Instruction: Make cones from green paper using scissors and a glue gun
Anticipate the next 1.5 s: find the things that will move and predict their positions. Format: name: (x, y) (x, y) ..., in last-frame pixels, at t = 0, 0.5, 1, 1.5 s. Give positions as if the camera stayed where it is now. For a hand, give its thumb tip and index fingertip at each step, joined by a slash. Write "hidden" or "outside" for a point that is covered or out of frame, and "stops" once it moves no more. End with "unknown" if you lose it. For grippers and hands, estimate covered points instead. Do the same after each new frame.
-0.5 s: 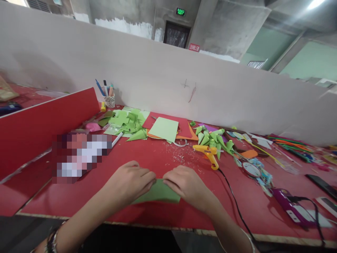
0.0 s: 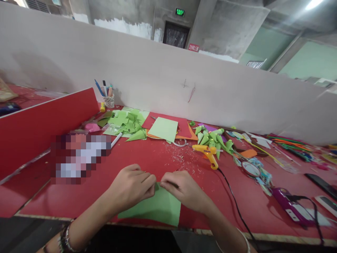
green paper sheet: (155, 205) (168, 192) (169, 190) (161, 203)
left hand: (150, 178)/(146, 187) (110, 161)/(114, 163) (115, 150)/(123, 143) (160, 180)/(157, 187)
right hand: (160, 184)/(164, 190) (178, 175)/(181, 183) (180, 176)/(181, 183) (172, 181)/(173, 188)

